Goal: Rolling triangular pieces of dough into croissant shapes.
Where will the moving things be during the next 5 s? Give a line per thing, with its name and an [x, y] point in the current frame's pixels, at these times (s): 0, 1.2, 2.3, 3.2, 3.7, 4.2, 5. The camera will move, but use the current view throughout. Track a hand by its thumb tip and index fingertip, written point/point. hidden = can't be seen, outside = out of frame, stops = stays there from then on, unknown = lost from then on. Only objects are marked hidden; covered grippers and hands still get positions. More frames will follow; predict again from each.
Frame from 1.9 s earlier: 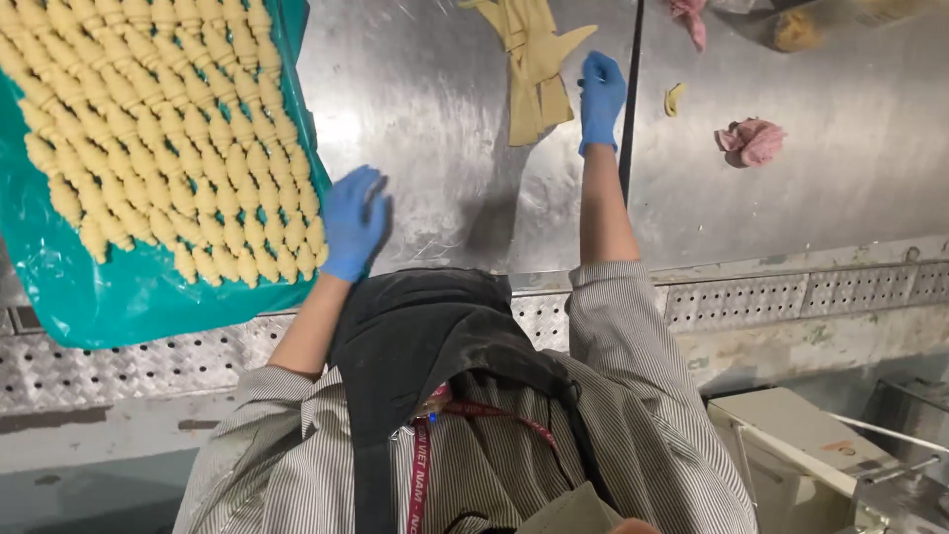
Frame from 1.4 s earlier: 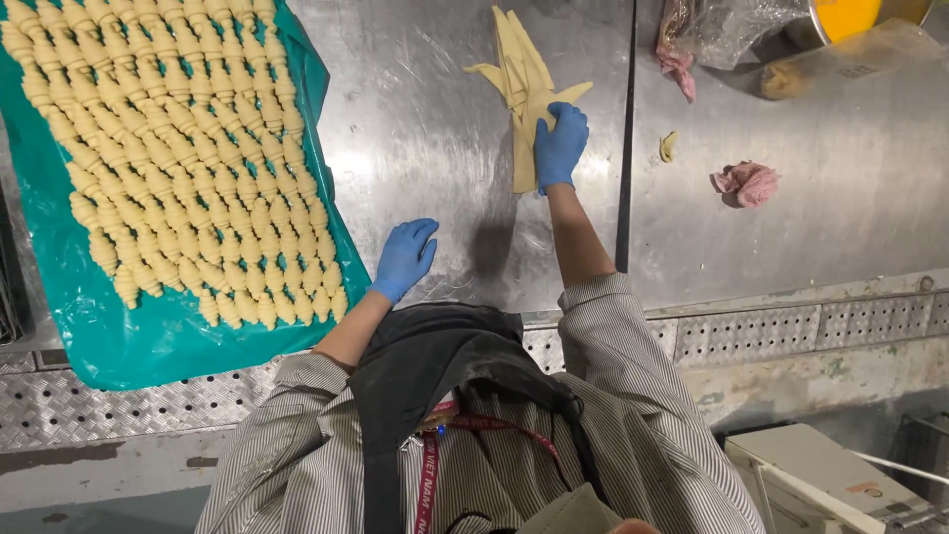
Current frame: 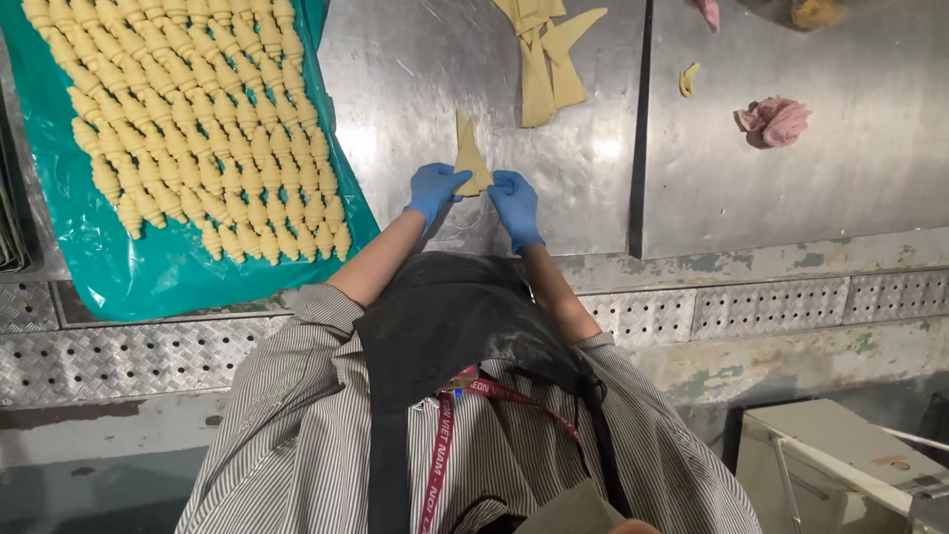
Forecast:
croissant dough triangle: [470, 160] [381, 142] [459, 158] [453, 157] [453, 146] [452, 139] [452, 148]
croissant dough triangle: [473, 166] [441, 164] [561, 80] stops
left hand: [466, 170]/[461, 172] [386, 161]/[398, 137] [469, 195]/[473, 201] [468, 202]/[469, 212] [449, 196]/[447, 182] [453, 176]/[448, 167] [452, 187]/[448, 188]
right hand: [494, 183]/[498, 174] [455, 163]/[451, 161] [450, 132]/[441, 130] [442, 78]/[441, 65] [466, 192]/[466, 180] [456, 184]/[462, 179] [462, 185]/[464, 181]

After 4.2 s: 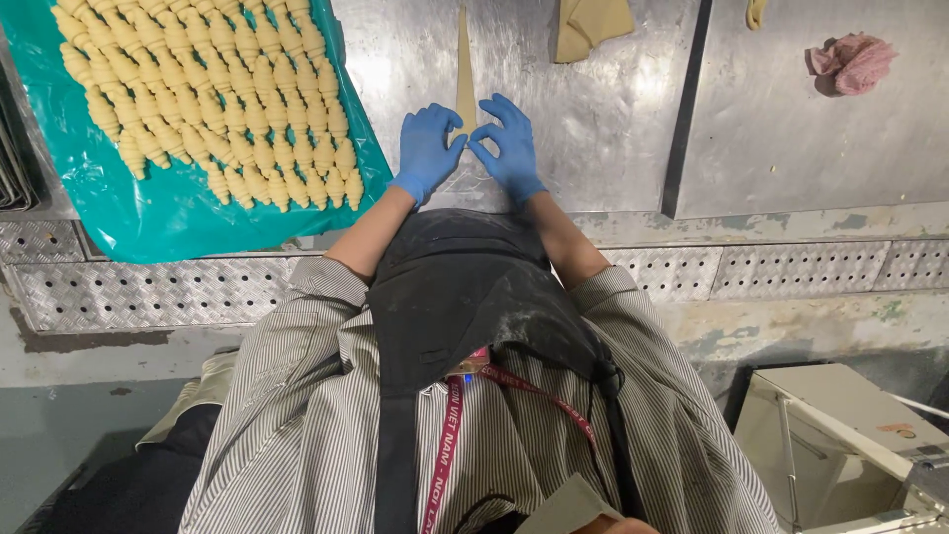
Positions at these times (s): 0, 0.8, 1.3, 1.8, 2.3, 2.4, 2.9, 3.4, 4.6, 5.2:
croissant dough triangle: [466, 92] [465, 103] [462, 100] [464, 100] [468, 95] [466, 99] [467, 99] [469, 97] [475, 100] [473, 129]
left hand: [466, 137]/[459, 127] [463, 150]/[459, 151] [463, 146]/[457, 134] [463, 151]/[460, 144] [467, 138]/[463, 137] [466, 135]/[463, 134] [465, 139]/[463, 136] [467, 135]/[466, 117] [478, 117]/[483, 95] [478, 137]/[474, 105]
right hand: [469, 145]/[475, 140] [475, 148]/[477, 143] [469, 145]/[479, 136] [468, 147]/[477, 144] [470, 139]/[476, 134] [469, 142]/[477, 135] [472, 142]/[477, 138] [473, 131]/[481, 122] [524, 79]/[499, 72] [524, 144]/[521, 148]

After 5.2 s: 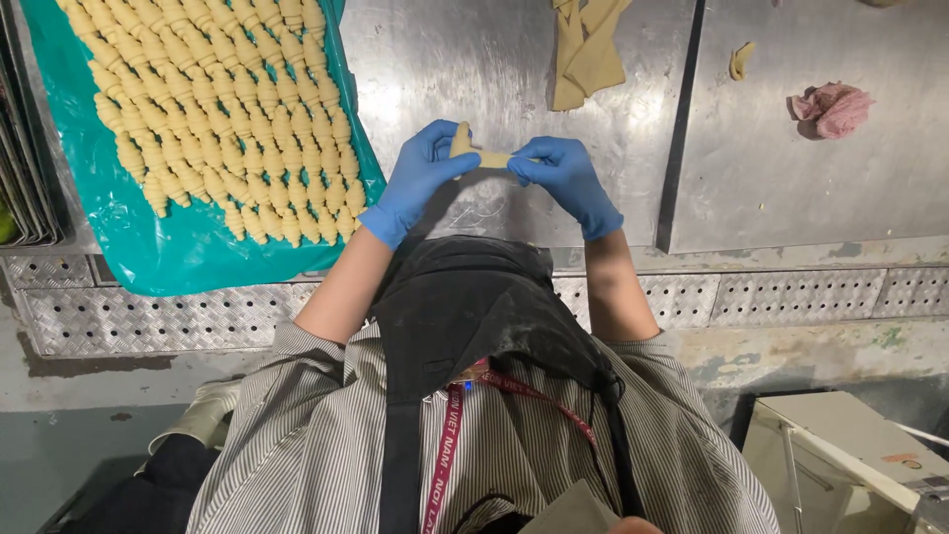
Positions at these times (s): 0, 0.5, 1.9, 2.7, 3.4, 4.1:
croissant dough triangle: [469, 151] [468, 153] [363, 179] [188, 208] [212, 235] [212, 235]
croissant dough triangle: [592, 64] [592, 64] [592, 64] [592, 64] [573, 64] [537, 83]
left hand: [473, 159]/[470, 131] [466, 165]/[472, 130] [360, 166]/[402, 162] [195, 192]/[161, 196] [251, 127]/[229, 113] [485, 113]/[482, 83]
right hand: [517, 166]/[514, 170] [512, 162]/[508, 151] [395, 175]/[409, 157] [521, 251]/[456, 247] [591, 63]/[601, 45] [540, 62]/[555, 42]

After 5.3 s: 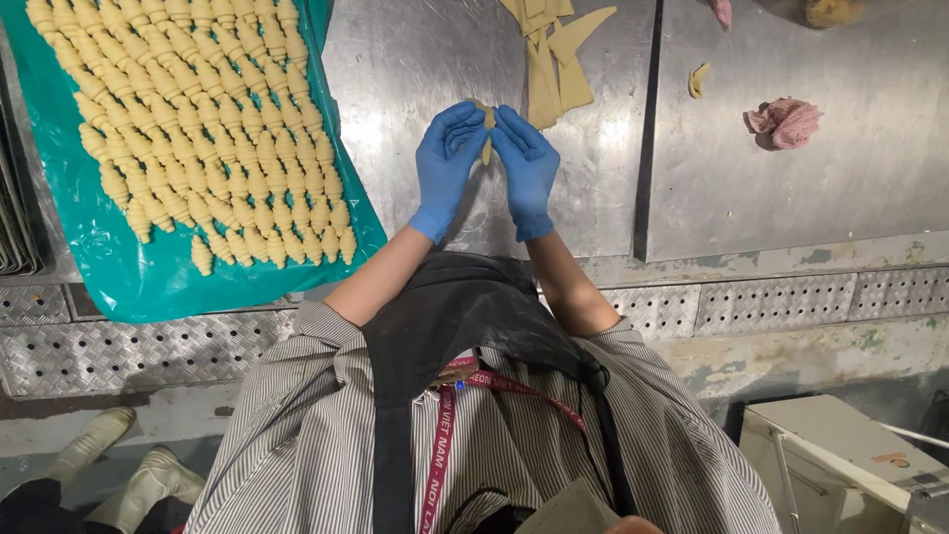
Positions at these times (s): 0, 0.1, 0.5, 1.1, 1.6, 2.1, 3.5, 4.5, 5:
croissant dough triangle: [483, 128] [484, 130] [482, 130] [451, 140] [447, 159] [452, 179] [438, 164] stops
croissant dough triangle: [488, 133] [488, 136] [487, 139] [570, 85] [561, 83] stops
left hand: [483, 136]/[470, 108] [484, 136]/[470, 107] [475, 129]/[463, 104] [413, 156]/[405, 138] [439, 167]/[439, 163] [458, 195]/[464, 190] [455, 210]/[433, 227] [447, 194]/[440, 186] [433, 197]/[432, 195]
right hand: [502, 134]/[506, 109] [499, 134]/[506, 110] [496, 135]/[504, 108] [618, 78]/[633, 56] [479, 139]/[481, 151] [444, 167]/[430, 164] [429, 78]/[424, 59] [448, 201]/[454, 194] [456, 200]/[459, 193]

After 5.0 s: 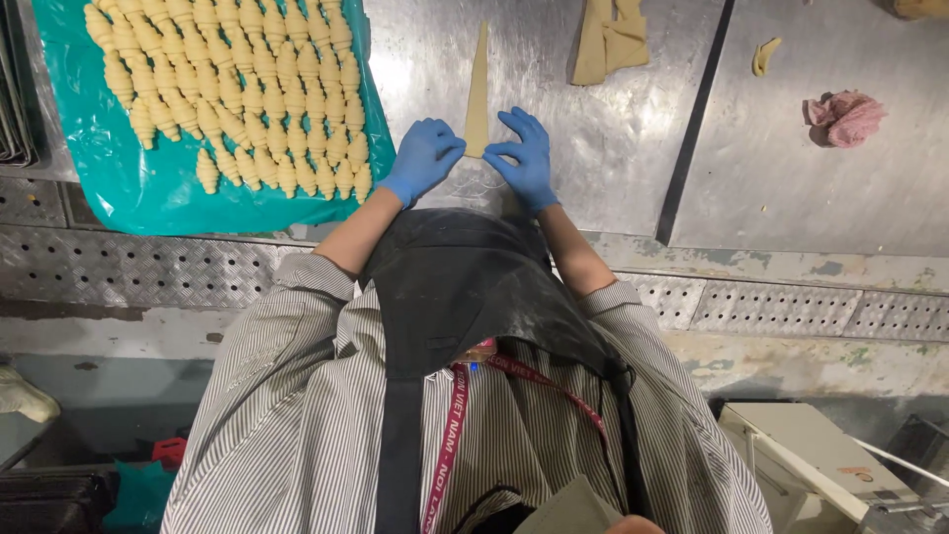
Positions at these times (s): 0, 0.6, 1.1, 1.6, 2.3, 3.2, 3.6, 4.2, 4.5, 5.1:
croissant dough triangle: [476, 110] [477, 101] [481, 90] [483, 86] [483, 97] [492, 99] [499, 100] [481, 89] [457, 95] [416, 112]
left hand: [461, 152]/[460, 149] [470, 148]/[461, 143] [477, 135]/[469, 130] [482, 125]/[474, 123] [472, 133]/[482, 116] [488, 100]/[491, 74] [490, 102]/[497, 76] [483, 110]/[486, 73] [472, 117]/[469, 79] [422, 119]/[432, 88]
right hand: [485, 159]/[490, 151] [480, 144]/[488, 137] [478, 138]/[486, 132] [484, 129]/[489, 123] [509, 96]/[505, 96] [530, 110]/[525, 99] [527, 113]/[531, 96] [510, 114]/[513, 104] [489, 112]/[487, 101] [452, 116]/[463, 95]

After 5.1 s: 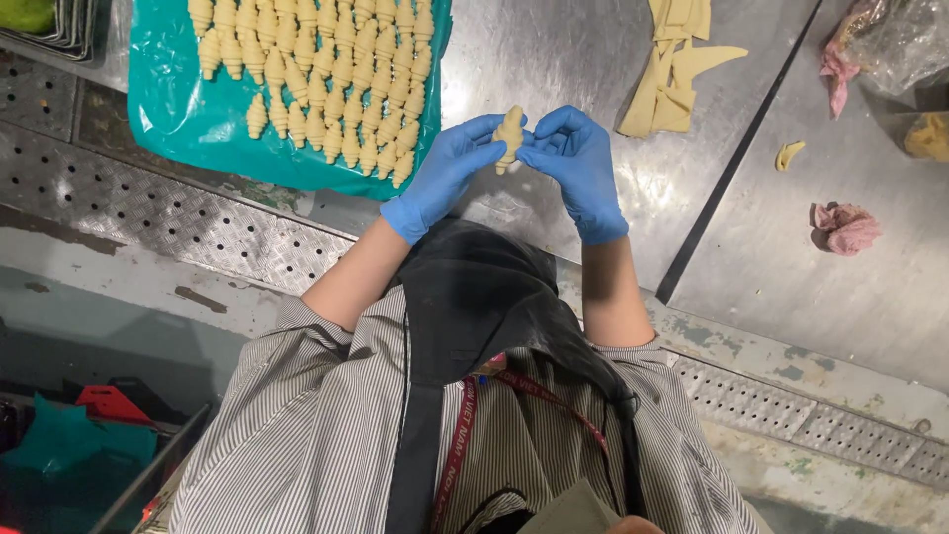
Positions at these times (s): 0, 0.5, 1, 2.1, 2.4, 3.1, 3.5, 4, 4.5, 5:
croissant dough triangle: [509, 139] [471, 145] [218, 97] [244, 105] [255, 100] stops
croissant dough triangle: [672, 107] [672, 107] [672, 107] [672, 107] [672, 107] [672, 107] [687, 120] [621, 144] [593, 139] [570, 140]
left hand: [500, 145]/[513, 118] [460, 139]/[493, 127] [238, 101]/[223, 91] [257, 108]/[234, 93] [233, 103]/[221, 101] [280, 107]/[278, 109] [483, 124]/[484, 114] [603, 173]/[608, 122] [579, 166]/[577, 178] [551, 181]/[558, 187]
right hand: [525, 149]/[540, 134] [496, 143]/[506, 135] [523, 151]/[519, 141] [533, 158]/[524, 148] [532, 156]/[523, 146] [583, 145]/[577, 133] [688, 124]/[711, 103] [651, 124]/[642, 118] [591, 123]/[603, 100] [586, 89]/[577, 91]

